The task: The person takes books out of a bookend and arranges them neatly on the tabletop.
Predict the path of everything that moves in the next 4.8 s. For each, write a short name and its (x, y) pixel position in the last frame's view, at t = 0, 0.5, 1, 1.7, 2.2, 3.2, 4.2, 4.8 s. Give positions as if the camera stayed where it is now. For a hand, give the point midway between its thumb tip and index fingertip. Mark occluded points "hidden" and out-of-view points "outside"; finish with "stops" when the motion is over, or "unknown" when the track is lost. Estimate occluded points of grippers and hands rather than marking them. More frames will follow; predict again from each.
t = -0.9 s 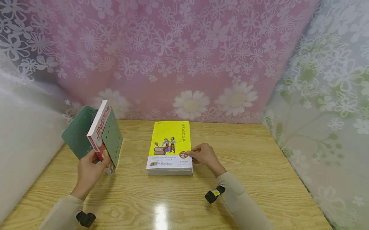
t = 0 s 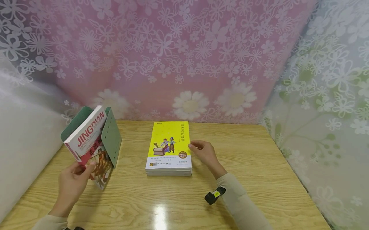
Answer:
pink and white Greek mythology book: (91, 146) (85, 150) (62, 143) (42, 138) (51, 132) (128, 134) (158, 148) (160, 146)
left hand: (99, 162) (93, 167) (74, 161) (47, 157) (51, 152) (125, 149) (149, 154) (149, 147)
right hand: (193, 143) (194, 141) (193, 141) (192, 140) (188, 137) (186, 135) (184, 149) (185, 152)

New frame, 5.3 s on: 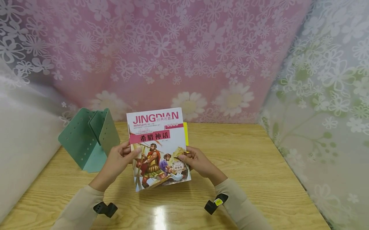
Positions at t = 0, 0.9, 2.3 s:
pink and white Greek mythology book: (159, 148) (168, 139) (168, 144)
left hand: (144, 144) (133, 151) (136, 153)
right hand: (181, 153) (186, 145) (190, 153)

